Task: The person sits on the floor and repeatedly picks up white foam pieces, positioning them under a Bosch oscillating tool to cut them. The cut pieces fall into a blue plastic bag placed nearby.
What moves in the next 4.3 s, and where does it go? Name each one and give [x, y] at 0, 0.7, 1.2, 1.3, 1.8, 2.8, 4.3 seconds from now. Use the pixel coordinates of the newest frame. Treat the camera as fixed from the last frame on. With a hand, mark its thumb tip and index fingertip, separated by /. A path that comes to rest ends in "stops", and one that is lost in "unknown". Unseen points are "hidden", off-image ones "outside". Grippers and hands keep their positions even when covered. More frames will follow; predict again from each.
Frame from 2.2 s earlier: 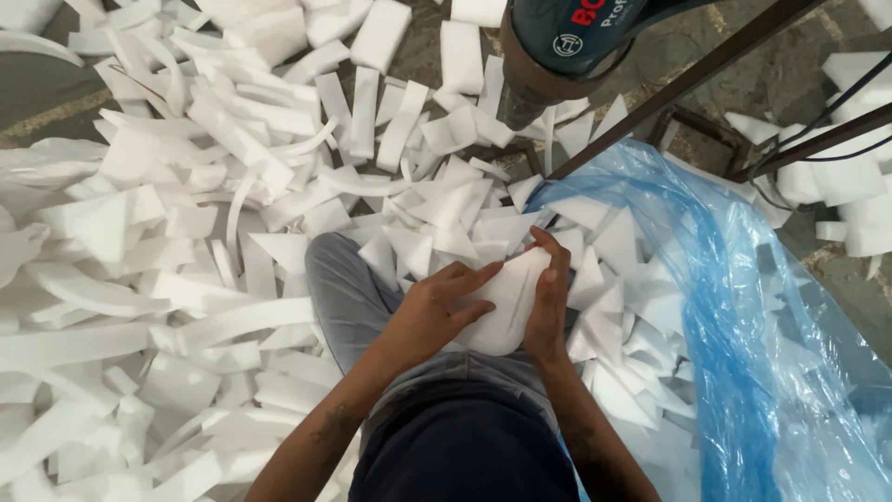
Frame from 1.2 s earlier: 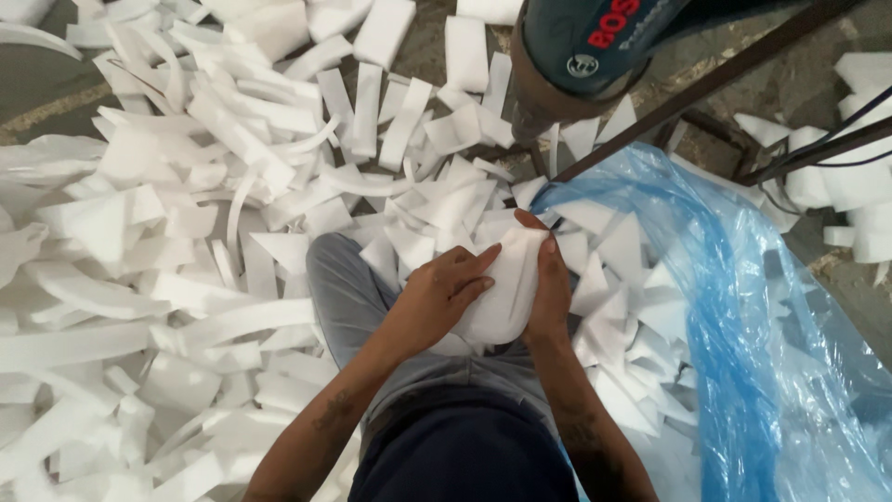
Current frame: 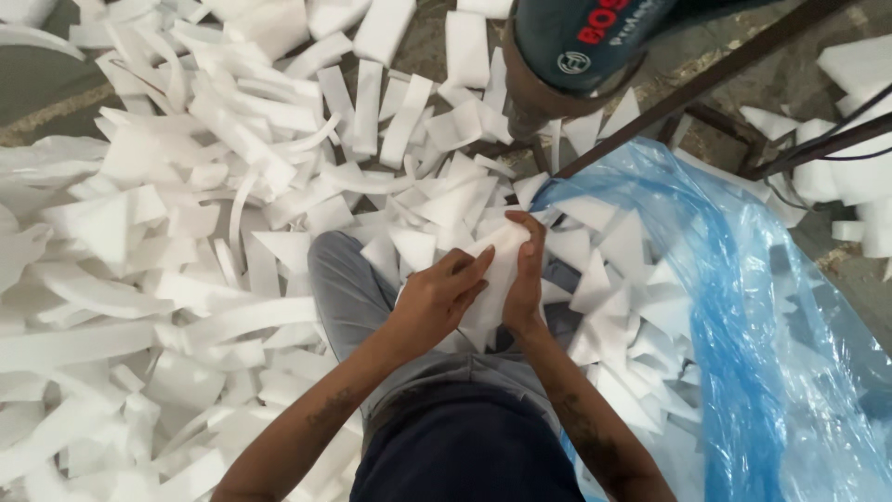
folded white foam corner piece: [493, 279] [518, 273] hidden hidden hidden hidden hidden
long curved white foam strip: hidden hidden hidden hidden hidden [439, 310] [468, 288]
white foam triangle: hidden hidden hidden hidden hidden [465, 269] [502, 245]
left hand: [480, 287]/[492, 251] [428, 255]/[431, 244] [436, 268]/[430, 264] [416, 263]/[409, 257] [303, 308]/[301, 290] [432, 227]/[446, 232] [428, 162]/[509, 166]
right hand: [529, 247]/[512, 221] [552, 284]/[532, 279] [674, 266]/[637, 204] [550, 266]/[536, 228] [428, 322]/[452, 279] [446, 290]/[458, 255] [497, 241]/[516, 191]

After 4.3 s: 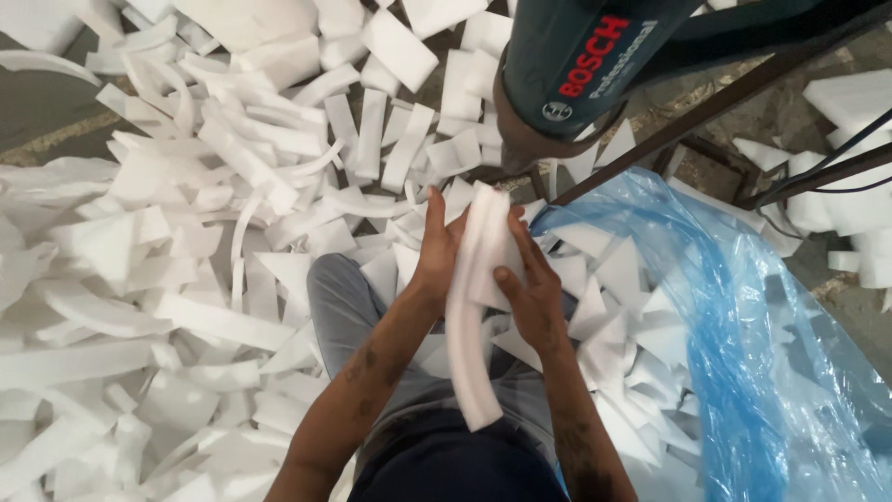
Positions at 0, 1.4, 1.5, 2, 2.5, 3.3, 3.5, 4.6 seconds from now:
long curved white foam strip: [466, 314] [447, 282] [404, 311] [386, 341] [442, 348] [436, 355] [439, 356] [461, 337]
white foam triangle: [499, 272] [465, 297] [428, 338] [422, 347] [471, 366] [464, 375] [467, 380] [489, 376]
white foam triangle: [533, 330] [533, 330] [533, 330] [527, 327] [488, 305] [472, 307] [474, 310] [492, 297]
left hand: [428, 190]/[507, 195] [406, 227]/[428, 239] [408, 236]/[438, 257] [386, 264]/[403, 268] [450, 265]/[456, 250] [449, 260]/[467, 240] [455, 263]/[469, 236] [427, 243]/[475, 211]
right hand: [494, 268]/[514, 220] [476, 312]/[479, 277] [449, 343]/[436, 312] [516, 359]/[540, 317] [497, 342]/[499, 293] [481, 333]/[491, 282] [490, 327]/[497, 279] [492, 299]/[504, 251]

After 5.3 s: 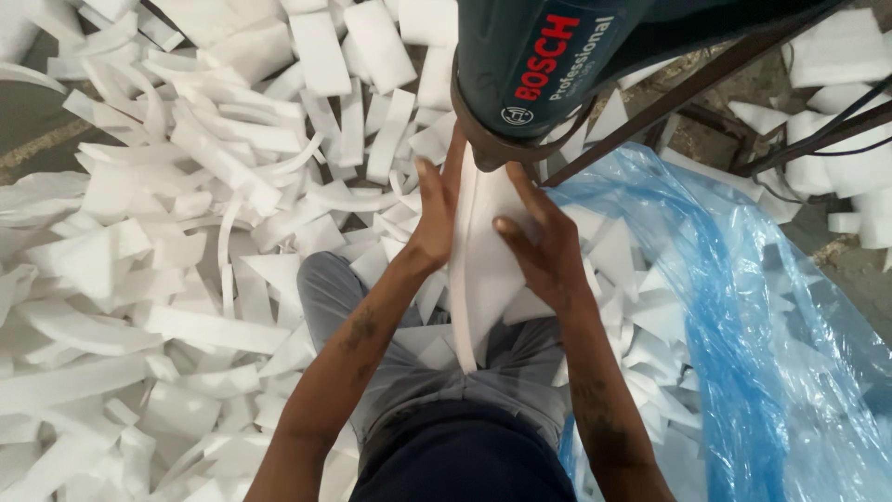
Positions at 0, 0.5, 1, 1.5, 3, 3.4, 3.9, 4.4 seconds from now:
long curved white foam strip: [460, 265] [432, 359] [517, 210] [461, 197] [506, 312] [509, 297] [492, 201] [507, 282]
white foam triangle: [488, 296] [458, 362] [529, 265] [460, 258] [481, 342] [475, 321] [457, 238] hidden
white foam triangle: [493, 216] [470, 286] [474, 228] [433, 207] [504, 289] [493, 270] [473, 180] [496, 267]
left hand: [422, 167]/[467, 119] [431, 301]/[452, 210] [493, 327]/[477, 293] [440, 269]/[439, 258] [487, 311]/[499, 272] [476, 282]/[487, 248] [455, 184]/[463, 152] [484, 288]/[495, 252]
right hand: [494, 227]/[513, 172] [469, 316]/[492, 252] [559, 260]/[559, 249] [498, 311]/[484, 302] [538, 277]/[526, 240] [535, 242]/[500, 221] [517, 144]/[484, 119] [530, 246]/[513, 201]

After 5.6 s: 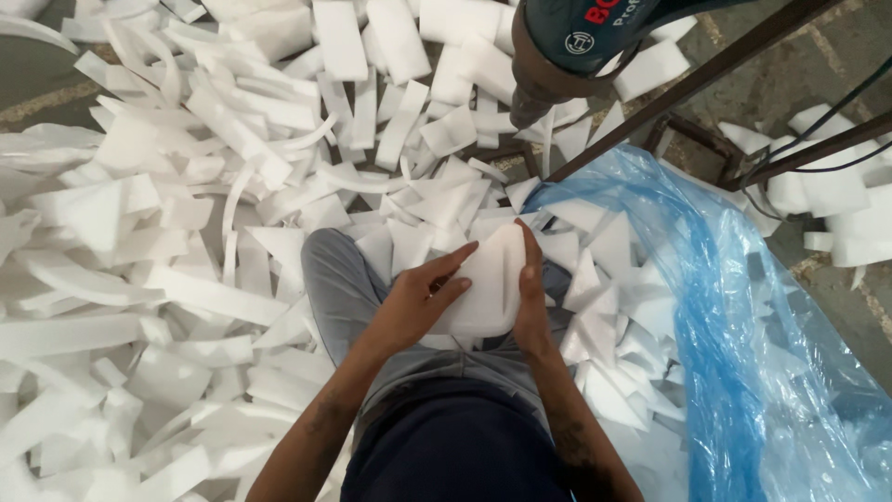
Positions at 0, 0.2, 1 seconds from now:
white foam triangle: [468, 310] [475, 317] [483, 323]
left hand: [468, 284]/[475, 246] [475, 288]/[486, 248] [486, 291]/[497, 258]

